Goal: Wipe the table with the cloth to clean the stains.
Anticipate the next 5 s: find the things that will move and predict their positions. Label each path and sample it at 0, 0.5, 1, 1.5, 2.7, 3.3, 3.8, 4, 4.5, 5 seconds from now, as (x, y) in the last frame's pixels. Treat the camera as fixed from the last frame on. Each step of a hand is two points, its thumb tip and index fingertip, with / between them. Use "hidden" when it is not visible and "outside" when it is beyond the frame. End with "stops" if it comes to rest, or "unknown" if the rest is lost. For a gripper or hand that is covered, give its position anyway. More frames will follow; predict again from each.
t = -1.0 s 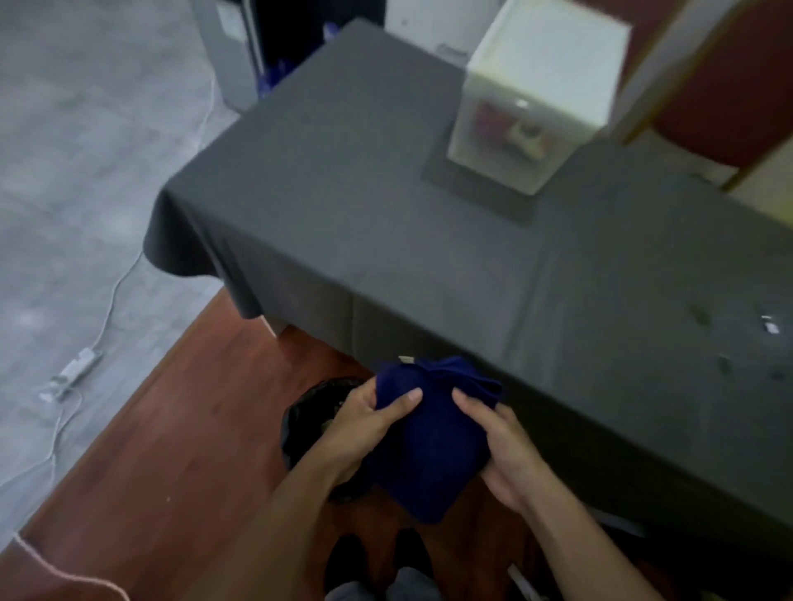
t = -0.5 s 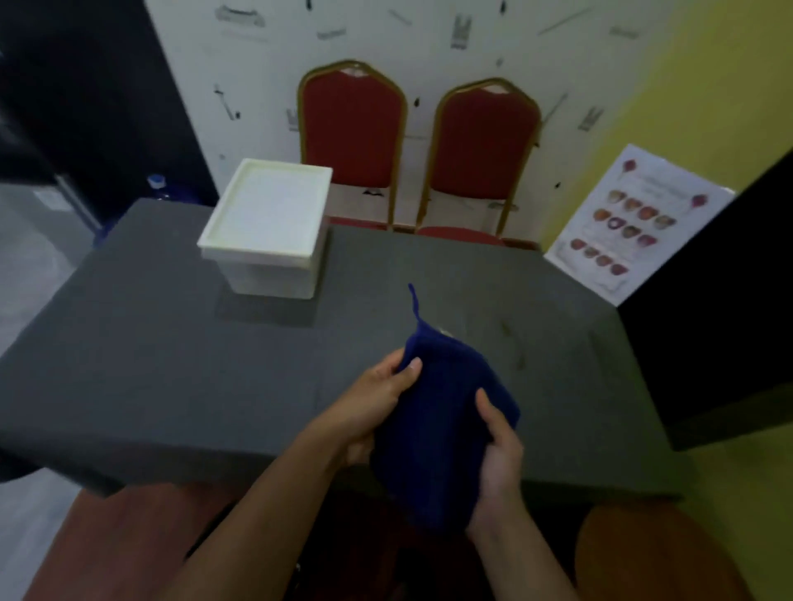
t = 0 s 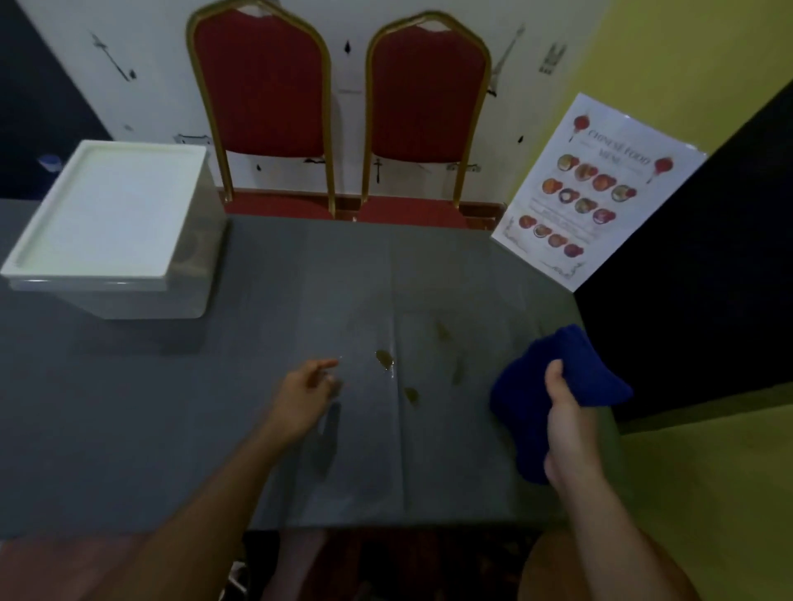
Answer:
blue cloth: (545, 390) (389, 346) (476, 336) (493, 360) (321, 468) (354, 341) (294, 441) (327, 489) outside outside
left hand: (324, 376)/(331, 364) (295, 375)/(290, 344) (294, 375)/(289, 344) (294, 375)/(290, 343) (254, 396)/(261, 365) (255, 394)/(263, 363) (275, 439)/(307, 407) (321, 478)/(332, 465) outside outside
right hand: (546, 360)/(537, 364) (342, 355)/(366, 316) (425, 339)/(448, 305) (463, 368)/(488, 329) (294, 533)/(290, 450) (325, 358)/(341, 317) (285, 448)/(283, 440) (337, 489)/(332, 476) outside outside

